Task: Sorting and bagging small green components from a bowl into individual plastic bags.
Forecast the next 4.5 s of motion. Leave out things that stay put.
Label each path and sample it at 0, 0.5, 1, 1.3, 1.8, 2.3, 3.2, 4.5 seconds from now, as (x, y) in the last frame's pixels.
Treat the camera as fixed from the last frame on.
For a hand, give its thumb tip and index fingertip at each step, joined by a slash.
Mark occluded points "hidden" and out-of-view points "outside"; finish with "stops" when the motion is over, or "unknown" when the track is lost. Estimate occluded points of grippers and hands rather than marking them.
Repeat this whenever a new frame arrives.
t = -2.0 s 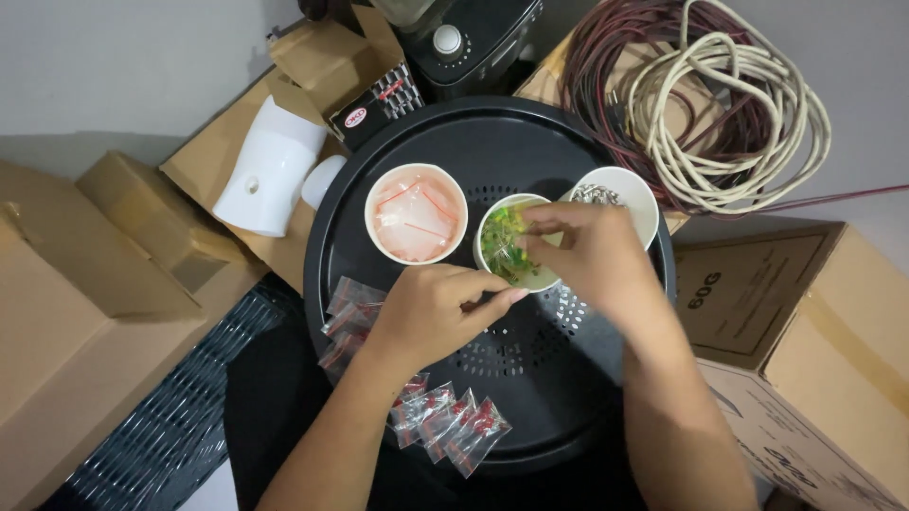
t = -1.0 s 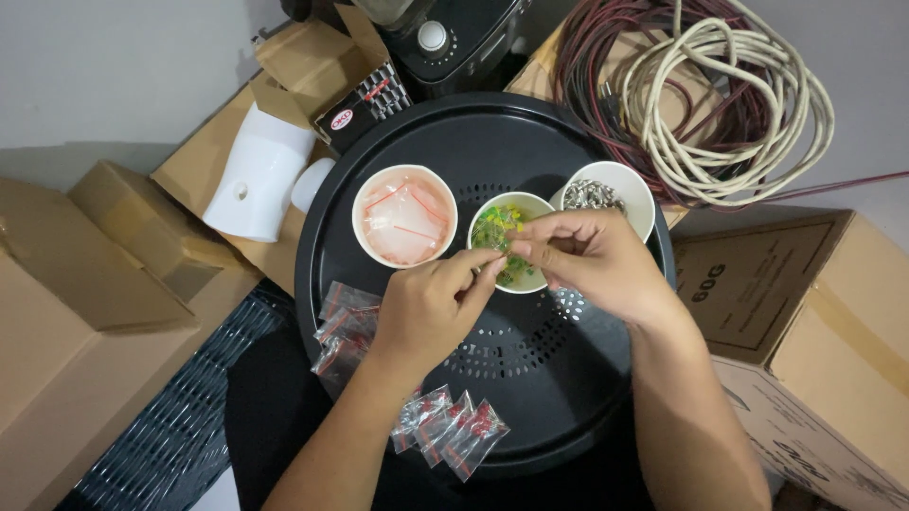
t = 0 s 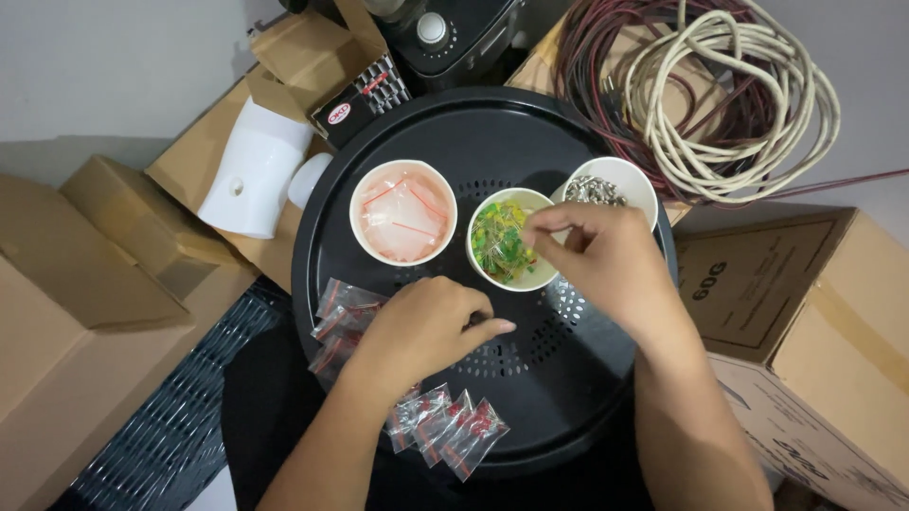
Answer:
left hand: (497, 328)/(487, 321) (503, 325)/(489, 306) (499, 322)/(491, 306) (498, 320)/(491, 303) (515, 301)/(507, 296) (508, 281)/(504, 279) (501, 281)/(498, 281) (498, 275)/(500, 266)
right hand: (532, 239)/(529, 226) (549, 244)/(538, 242) (537, 243)/(534, 241) (522, 255)/(522, 239) (542, 243)/(532, 219) (530, 251)/(516, 220) (535, 251)/(520, 231) (535, 241)/(520, 245)

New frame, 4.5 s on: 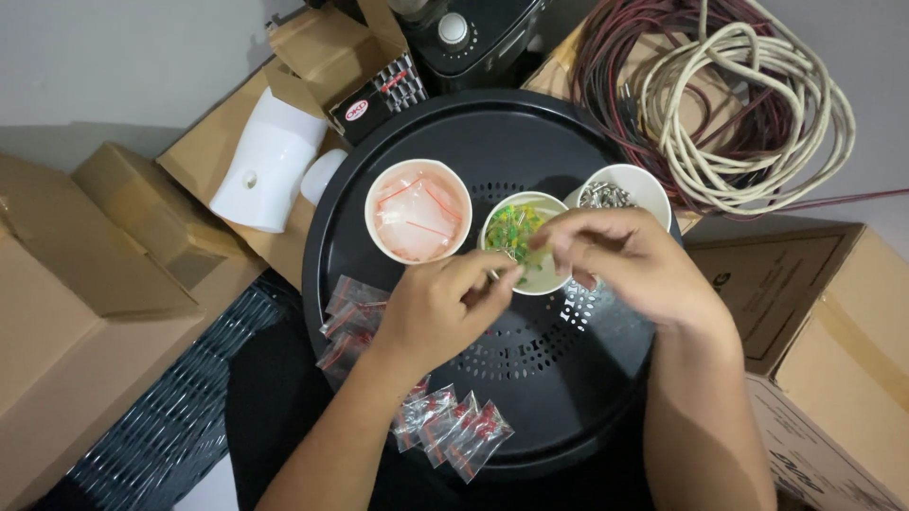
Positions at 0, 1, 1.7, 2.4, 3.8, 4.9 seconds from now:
left hand: (516, 275)/(518, 266) (491, 332)/(470, 352) (518, 339)/(499, 332) (546, 324)/(529, 320) (517, 261)/(508, 258) (530, 336)/(524, 331)
right hand: (554, 243)/(539, 246) (558, 199)/(551, 199) (521, 261)/(523, 227) (558, 239)/(548, 211) (551, 249)/(550, 223) (547, 244)/(547, 223)

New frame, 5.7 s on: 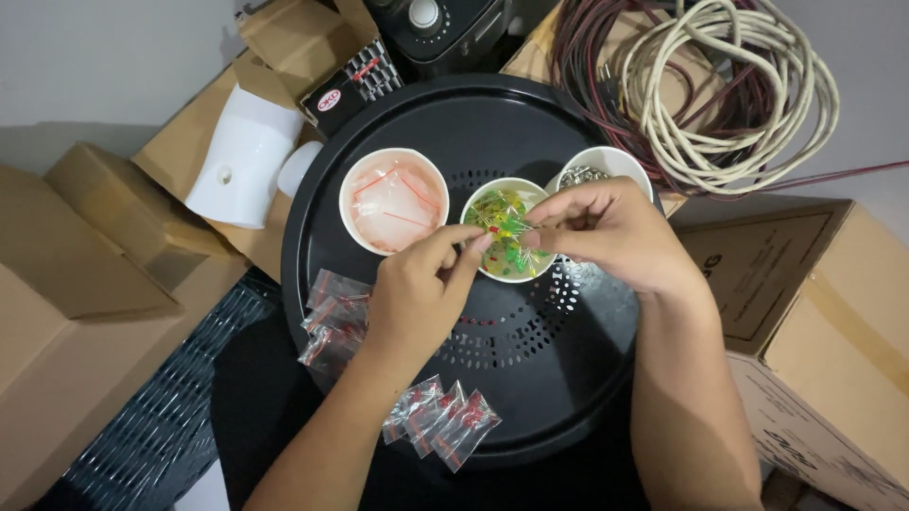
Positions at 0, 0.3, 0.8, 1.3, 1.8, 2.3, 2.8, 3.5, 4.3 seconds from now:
tangled bunch of green and yellow LEDs: (513, 230) (513, 232) (520, 223) (510, 205) (510, 211) (509, 215) (507, 215) (496, 218) hidden
left hand: (485, 241)/(484, 234) (490, 241)/(487, 227) (485, 234)/(483, 235) (511, 294)/(507, 288) (506, 307)/(496, 313) (494, 314)/(478, 331) (488, 319)/(481, 329) (451, 251)/(442, 259) (401, 205)/(374, 183)
right hand: (531, 245)/(525, 218) (531, 247)/(523, 220) (539, 240)/(532, 213) (537, 217)/(528, 194) (539, 213)/(532, 193) (533, 214)/(528, 196) (532, 215)/(527, 197) (511, 213)/(508, 196) (470, 229)/(466, 219)

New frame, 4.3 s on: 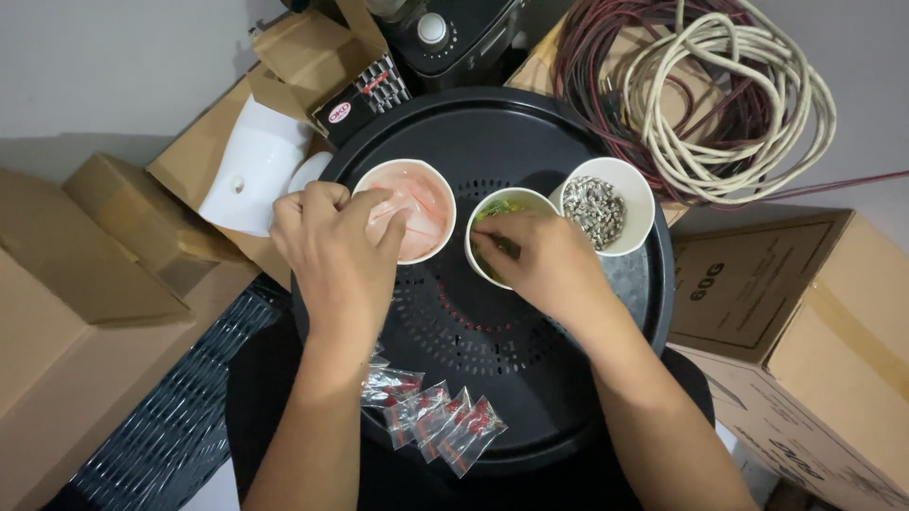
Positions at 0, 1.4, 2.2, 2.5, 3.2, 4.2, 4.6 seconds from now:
small clear zip bag: (389, 213) (486, 287) (477, 277) (477, 279) (457, 284) (445, 283) (449, 282)
left hand: (410, 215)/(384, 194) (486, 306)/(510, 244) (496, 318)/(488, 252) (499, 303)/(488, 250) (496, 305)/(489, 260) (478, 311)/(462, 251) (478, 307)/(467, 254)
right hand: (477, 239)/(473, 229) (502, 274)/(510, 189) (496, 288)/(501, 254) (488, 275)/(490, 259) (478, 281)/(474, 275) (463, 304)/(464, 304) (455, 302)/(461, 294)

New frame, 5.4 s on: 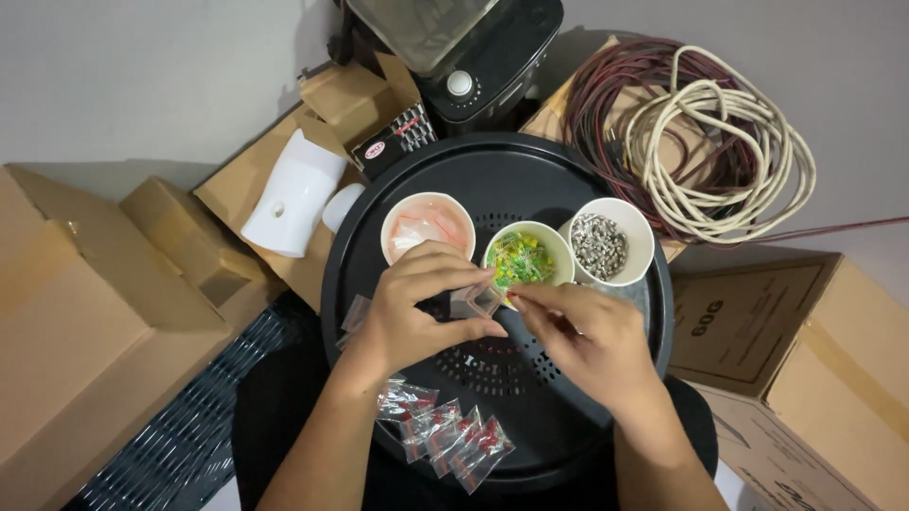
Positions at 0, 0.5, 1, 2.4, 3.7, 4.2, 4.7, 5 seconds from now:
small clear zip bag: (476, 299) (472, 296) (467, 282) (464, 282) (474, 296) (492, 299) (492, 286) (503, 288)
small red LED: (500, 294) (474, 298) (468, 286) (468, 289) hidden (497, 310) (493, 289) (503, 289)
left hand: (504, 328)/(496, 273) (503, 324)/(493, 268) (486, 300)/(481, 256) (483, 302)/(476, 256) (498, 325)/(487, 268) (517, 324)/(511, 270) (516, 315)/(508, 259) (525, 319)/(521, 263)
right hand: (520, 301)/(512, 287) (520, 294)/(510, 279) (466, 326)/(481, 334) (454, 326)/(471, 328) (483, 327)/(486, 328) (468, 328)/(482, 340) (545, 272)/(550, 261) (545, 284)/(550, 269)

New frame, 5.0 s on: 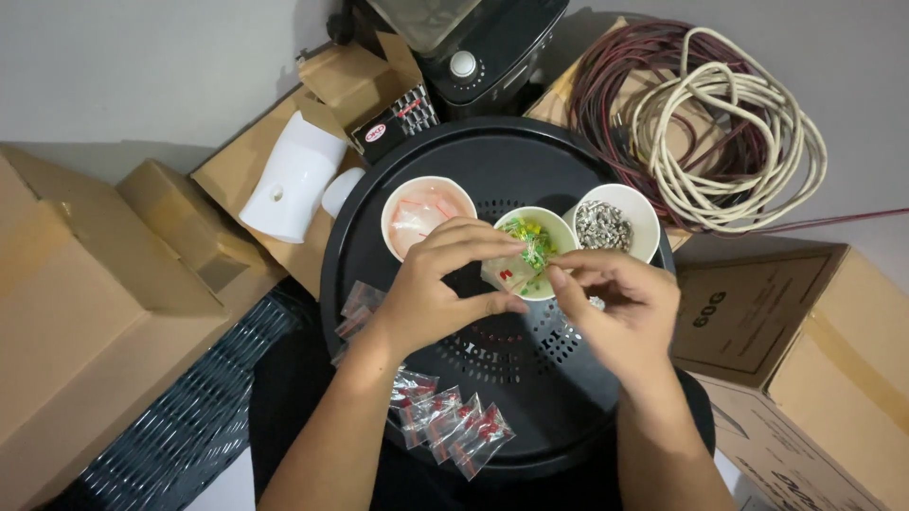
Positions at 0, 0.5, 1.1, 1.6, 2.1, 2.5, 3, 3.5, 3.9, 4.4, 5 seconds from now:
small clear zip bag: (506, 273) (495, 262) (491, 219) (505, 227) (494, 246) (503, 250) (505, 259) (497, 244) (498, 246) (517, 257) (538, 261)
small red LED: (506, 274) (495, 265) hidden hidden hidden (504, 255) (507, 262) (512, 262) (516, 262) (521, 261) (541, 266)
left hand: (528, 305)/(525, 248) (517, 292)/(510, 238) (521, 243)/(507, 190) (527, 249)/(519, 198) (518, 264)/(510, 217) (520, 273)/(515, 225) (523, 288)/(518, 234) (519, 265)/(513, 218) (521, 264)/(513, 222) (539, 273)/(533, 233) (559, 283)/(553, 238)
right hand: (548, 269)/(554, 254) (550, 248)/(546, 233) (477, 316)/(472, 306) (480, 316)/(487, 325) (462, 331)/(470, 325) (559, 267)/(559, 252) (533, 246)/(537, 236) (539, 239)/(531, 229) (481, 325)/(479, 321) (473, 324)/(480, 338) (586, 273)/(580, 257)

